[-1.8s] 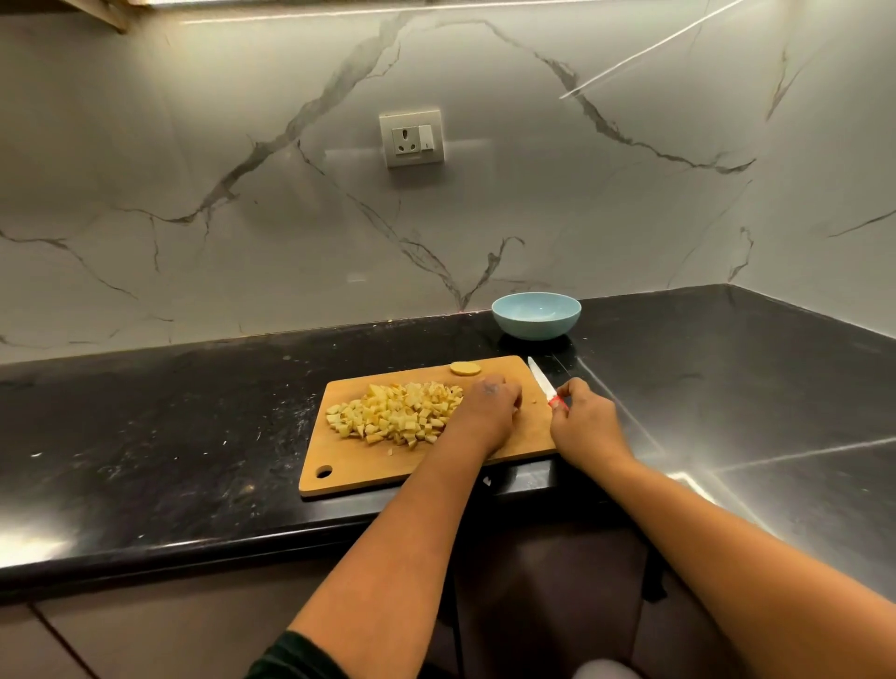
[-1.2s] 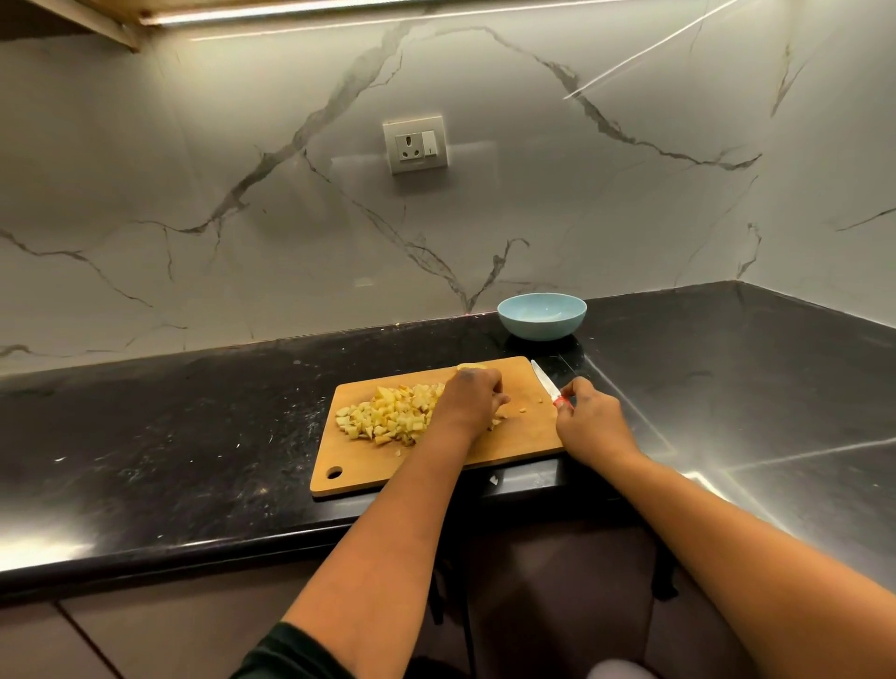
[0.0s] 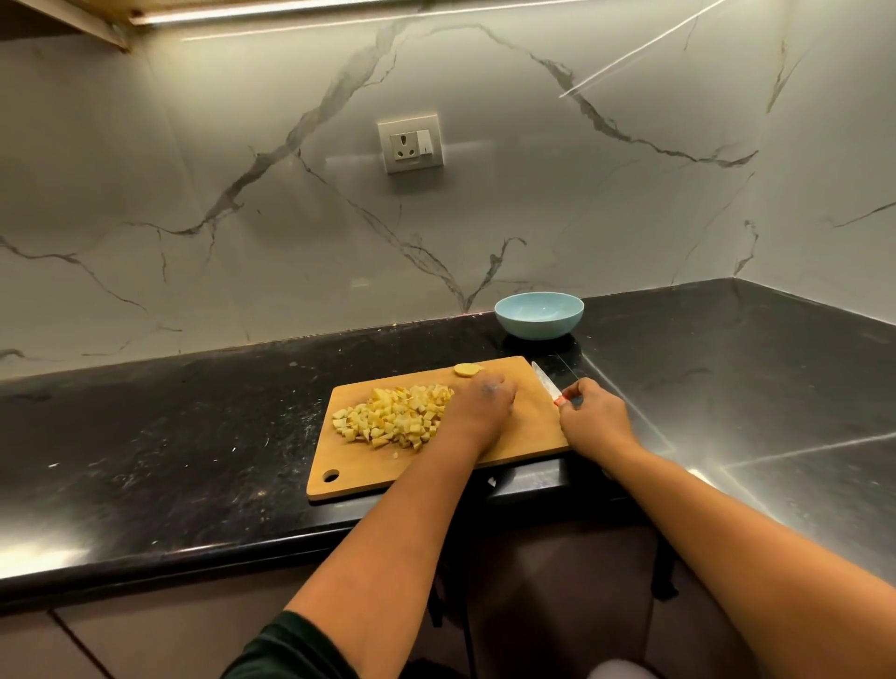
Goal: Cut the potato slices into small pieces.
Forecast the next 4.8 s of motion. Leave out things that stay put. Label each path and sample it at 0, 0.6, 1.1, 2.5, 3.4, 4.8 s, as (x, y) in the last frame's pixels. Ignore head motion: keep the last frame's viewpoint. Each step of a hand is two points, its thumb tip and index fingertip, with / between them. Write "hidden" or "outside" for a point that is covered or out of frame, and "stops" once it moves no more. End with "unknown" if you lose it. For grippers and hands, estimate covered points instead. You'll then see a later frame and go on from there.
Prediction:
red-handled knife: (560, 400) (558, 401) (553, 399) (541, 376) (570, 391) (546, 405)
round potato slice: (468, 370) hidden hidden (475, 357) (508, 408) (509, 411)
left hand: (509, 395)/(509, 394) (476, 383)/(487, 371) (475, 390)/(477, 383) (469, 353)/(471, 344) (514, 409)/(497, 390) (493, 416)/(507, 406)
right hand: (564, 397)/(563, 395) (561, 399)/(562, 395) (557, 397)/(560, 396) (543, 376)/(545, 369) (573, 392)/(578, 384) (555, 409)/(538, 396)

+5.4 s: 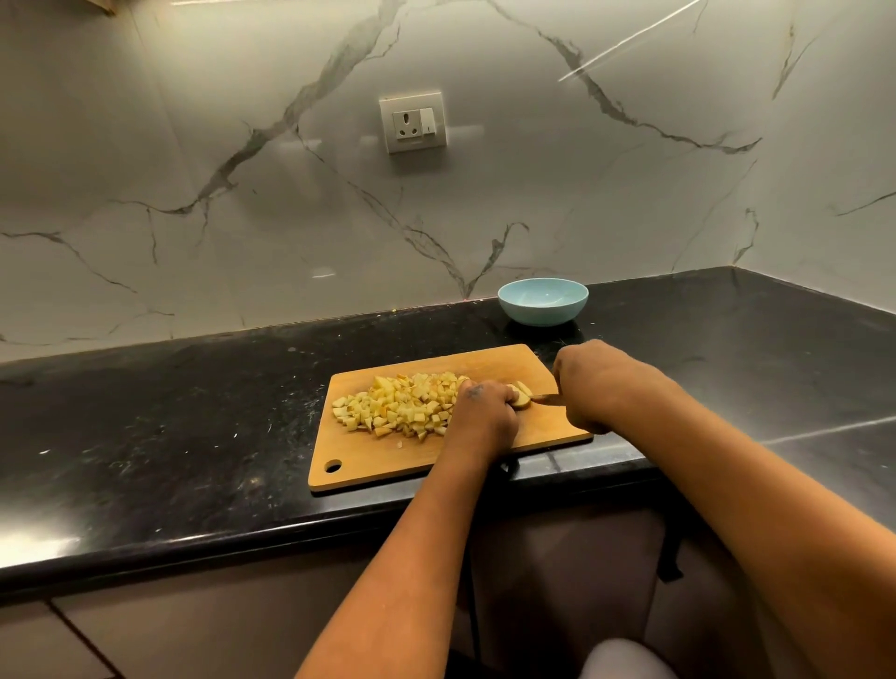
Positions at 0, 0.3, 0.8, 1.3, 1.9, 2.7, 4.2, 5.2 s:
red-handled knife: (559, 400) (569, 385) (555, 390) (545, 393) (555, 378) (550, 400) (546, 396) (578, 355)
left hand: (504, 397)/(514, 391) (503, 398)/(510, 384) (500, 396)/(511, 396) (505, 398)/(514, 396) (496, 397)/(508, 396) (496, 398)/(507, 400) (494, 398)/(506, 404) (534, 386)/(494, 375)
right hand: (578, 410)/(558, 386) (582, 387)/(567, 371) (561, 393)/(550, 382) (560, 403)/(543, 383) (565, 385)/(551, 369) (566, 405)/(548, 387) (558, 408)/(540, 390) (596, 357)/(585, 351)

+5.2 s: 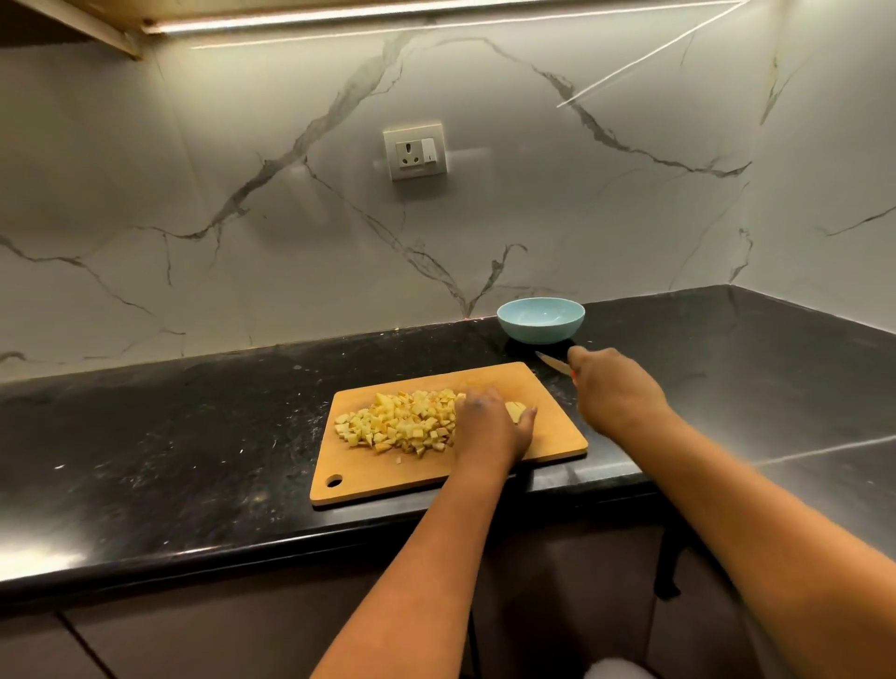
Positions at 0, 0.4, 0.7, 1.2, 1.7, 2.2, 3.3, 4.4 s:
red-handled knife: (570, 372) (576, 377) (575, 379) (554, 422) (565, 391) (551, 400) stops
left hand: (529, 402)/(491, 392) (518, 408)/(506, 394) (526, 412)/(533, 401) (520, 411)/(506, 401) (519, 416)/(515, 405) (515, 412)/(511, 405) (514, 411)/(512, 407) (506, 414)/(505, 409)
right hand: (587, 375)/(577, 368) (592, 379)/(585, 379) (587, 381)/(580, 378) (578, 436)/(572, 423) (575, 397)/(567, 381) (558, 398)/(547, 387) (556, 410)/(544, 399) (558, 411)/(542, 395)

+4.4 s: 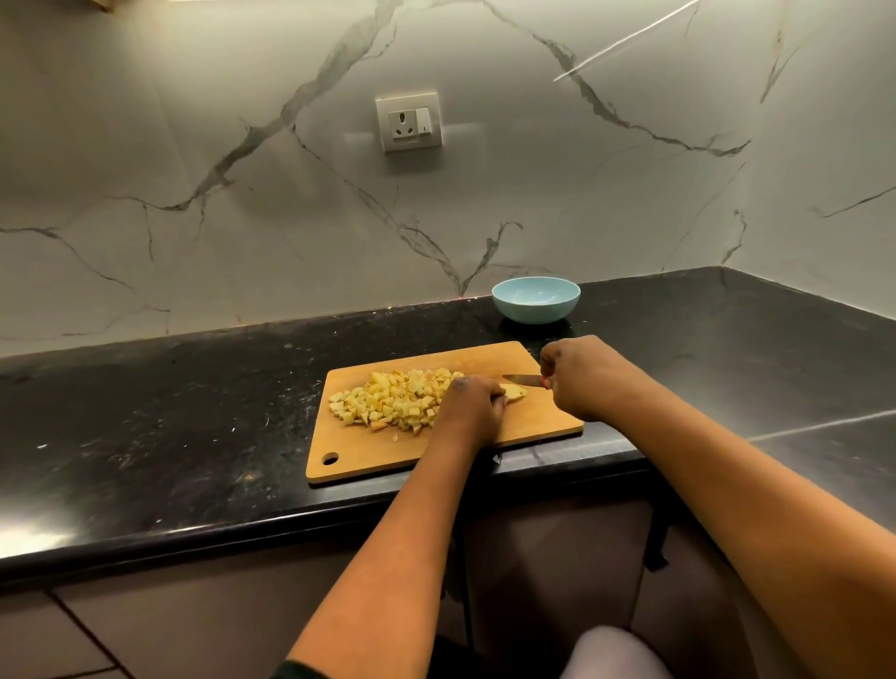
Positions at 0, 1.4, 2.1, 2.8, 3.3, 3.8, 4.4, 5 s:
red-handled knife: (545, 381) (563, 389) (550, 374) (529, 393) (552, 380) (536, 391) (528, 398) (545, 393)
left hand: (503, 392)/(502, 388) (503, 393)/(502, 389) (496, 392)/(499, 389) (491, 397)/(498, 393) (486, 401)/(500, 386) (482, 398)/(493, 387) (487, 397)/(494, 395) (497, 400)/(490, 392)
right hand: (556, 390)/(540, 374) (567, 382)/(558, 372) (550, 377)/(543, 366) (536, 404)/(521, 387) (560, 380)/(546, 366) (535, 392)/(527, 380) (546, 411)/(527, 388) (545, 393)/(537, 384)

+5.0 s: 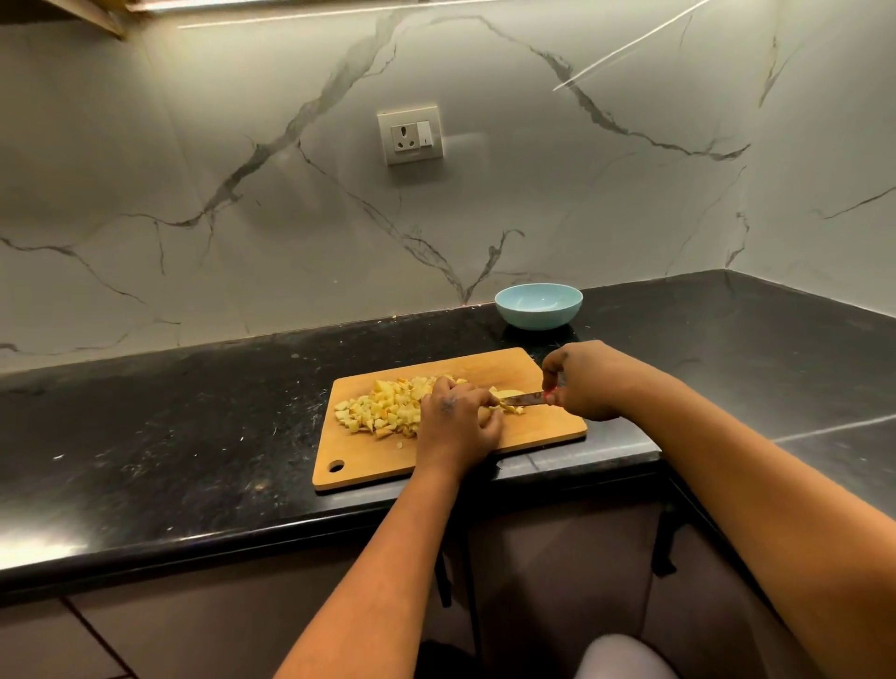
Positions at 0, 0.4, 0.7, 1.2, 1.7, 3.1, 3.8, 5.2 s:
red-handled knife: (546, 398) (547, 401) (546, 408) (555, 401) (561, 390) (567, 411) (521, 424) (514, 412)
round potato slice: (508, 399) (510, 398) (512, 399) (510, 400) (514, 398) (511, 396) (491, 395) hidden
left hand: (499, 406)/(493, 398) (503, 401)/(496, 395) (504, 401)/(495, 396) (506, 402)/(499, 393) (509, 397)/(500, 393) (498, 396)/(489, 389) (488, 398)/(483, 371) (476, 400)/(468, 374)
right hand: (546, 398)/(538, 389) (546, 402)/(535, 390) (560, 414)/(536, 391) (571, 409)/(546, 382) (575, 397)/(553, 372) (576, 412)/(560, 395) (526, 447)/(522, 421) (513, 427)/(514, 414)

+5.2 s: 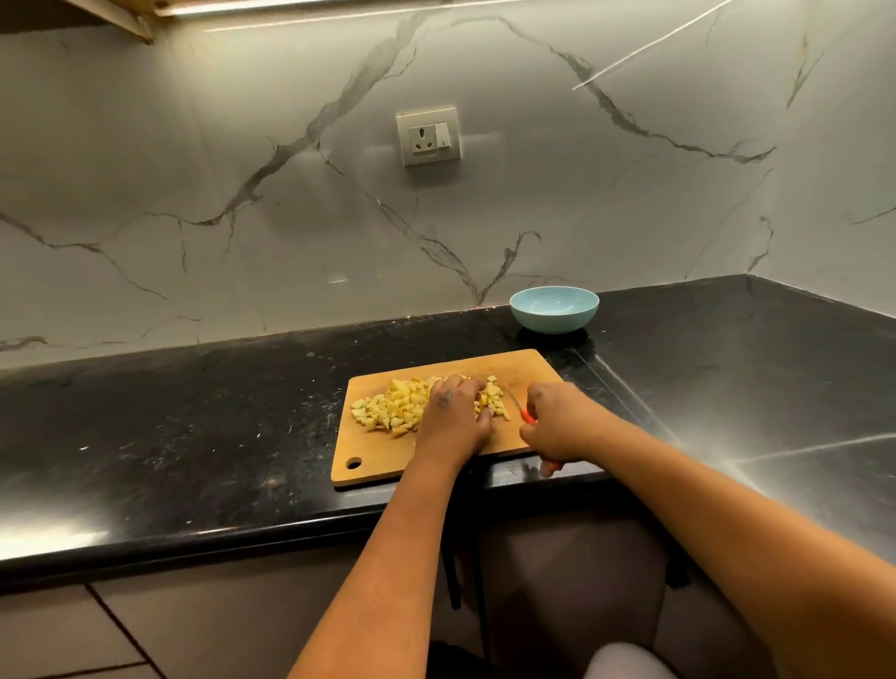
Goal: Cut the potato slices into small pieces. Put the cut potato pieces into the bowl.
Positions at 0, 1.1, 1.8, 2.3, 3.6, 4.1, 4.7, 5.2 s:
red-handled knife: (528, 417) (604, 363) (625, 391) stops
wooden cutting board: (455, 416) (455, 416) (452, 402) (432, 365) stops
light blue bowl: (553, 309) (553, 309) (553, 309) (553, 309) (552, 298) (504, 317) (454, 413) (465, 414)
pile of diced potato: (417, 403) (417, 403) (416, 398) (406, 357) stops
left hand: (490, 403)/(482, 378) (519, 411)/(484, 368) (423, 450)/(338, 403) (400, 405)/(334, 366) (556, 309)/(531, 302) (501, 345)/(466, 331) (423, 453)/(401, 403) (365, 378)/(320, 380)
right hand: (527, 432)/(528, 419) (582, 392)/(605, 374) (510, 437)/(559, 380) (477, 389)/(520, 360) (586, 307)/(591, 293) (554, 287)/(536, 302) (509, 387)/(514, 391) (503, 356)/(522, 356)

